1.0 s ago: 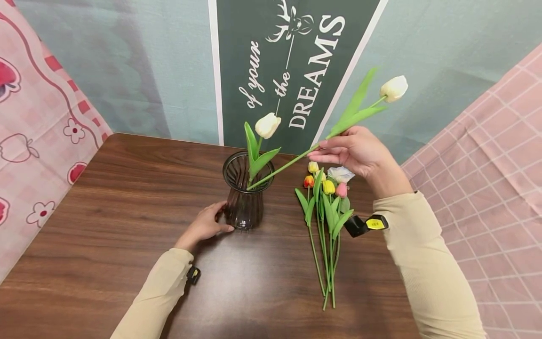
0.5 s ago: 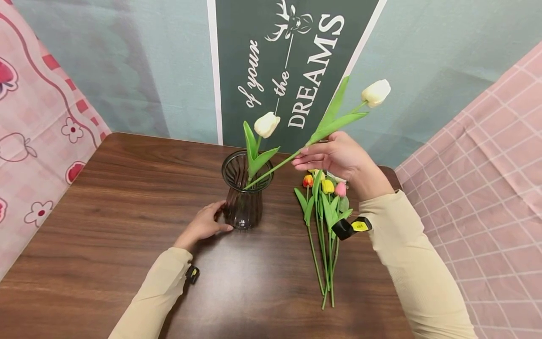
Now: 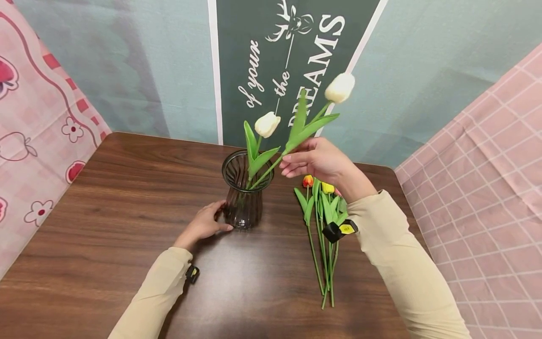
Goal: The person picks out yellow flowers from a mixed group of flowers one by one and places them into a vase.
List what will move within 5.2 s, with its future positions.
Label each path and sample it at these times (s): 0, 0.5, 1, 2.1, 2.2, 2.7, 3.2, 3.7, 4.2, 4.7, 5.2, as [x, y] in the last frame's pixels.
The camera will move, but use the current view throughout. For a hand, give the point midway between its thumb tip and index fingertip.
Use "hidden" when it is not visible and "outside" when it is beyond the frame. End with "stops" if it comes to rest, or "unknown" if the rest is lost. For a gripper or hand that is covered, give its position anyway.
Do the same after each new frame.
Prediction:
cream white tulip: [290, 149] [268, 163] [263, 162] stops
right hand: [289, 157] [294, 163] [305, 168] [324, 203] [323, 207] [325, 216] [325, 216] [325, 217] [332, 218] [341, 223] [339, 232]

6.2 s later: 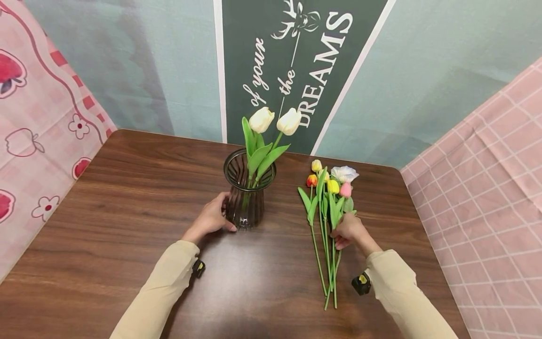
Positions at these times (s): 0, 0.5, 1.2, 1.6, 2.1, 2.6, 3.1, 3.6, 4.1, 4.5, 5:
bright yellow tulip: [334, 234] [334, 234] [334, 234] [334, 234] [334, 234] [334, 233] [336, 231] [337, 229] [340, 222] [342, 217] [341, 211]
right hand: [340, 239] [341, 239] [342, 239] [342, 238] [342, 238] [343, 236] [343, 234] [346, 232] [348, 224] [350, 218] [349, 214]

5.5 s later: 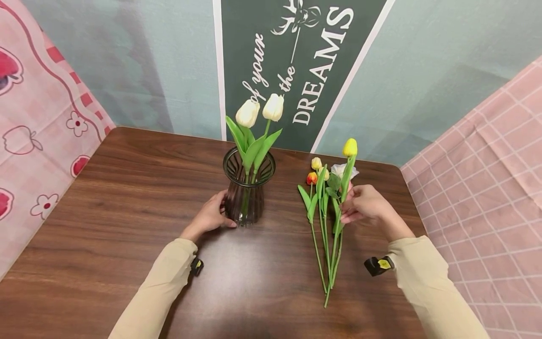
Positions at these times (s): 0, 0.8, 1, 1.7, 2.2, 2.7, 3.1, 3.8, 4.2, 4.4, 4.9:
bright yellow tulip: [342, 205] [343, 200] [341, 197] [338, 189] [336, 186] [333, 184] [334, 181] [337, 175] [339, 173] [340, 171] [341, 166]
right hand: [350, 207] [351, 195] [352, 191] [349, 184] [347, 180] [343, 181] [343, 179] [344, 173] [347, 172] [348, 170] [348, 164]

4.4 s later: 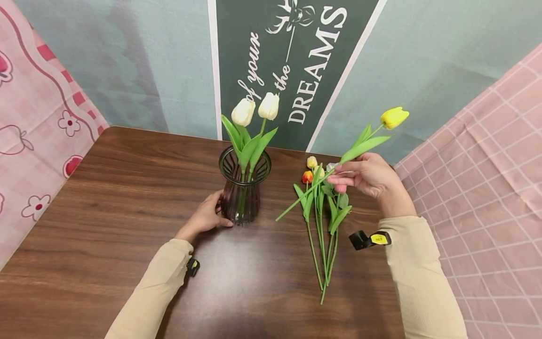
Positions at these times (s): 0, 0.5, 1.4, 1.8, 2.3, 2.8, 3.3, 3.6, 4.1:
bright yellow tulip: [335, 169] [336, 164] [338, 152] [341, 142] [341, 131] [339, 127] [325, 131] [313, 138] [299, 142]
right hand: [343, 168] [343, 162] [347, 149] [350, 139] [348, 125] [344, 123] [327, 129] [313, 141] [295, 147]

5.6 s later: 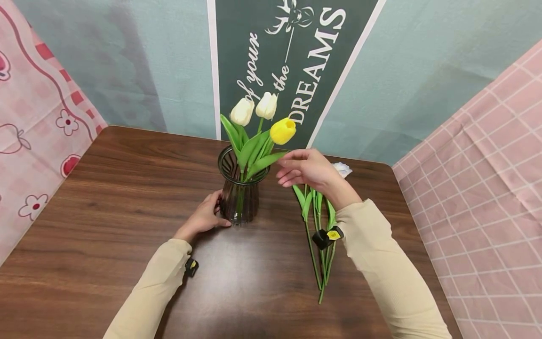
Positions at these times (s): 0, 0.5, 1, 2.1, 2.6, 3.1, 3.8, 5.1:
right hand: [283, 163] [296, 166] [306, 175] [324, 199] [328, 204] [329, 206] [330, 208] [328, 215]

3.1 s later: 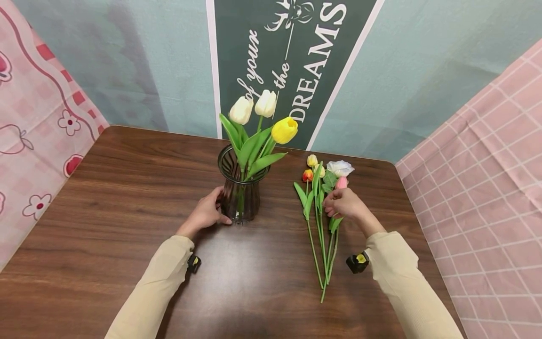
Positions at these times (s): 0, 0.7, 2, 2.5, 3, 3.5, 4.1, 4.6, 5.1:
right hand: [330, 205] [331, 207] [330, 214] [327, 220] [328, 222] [330, 222] [331, 221] [331, 220] [334, 216]

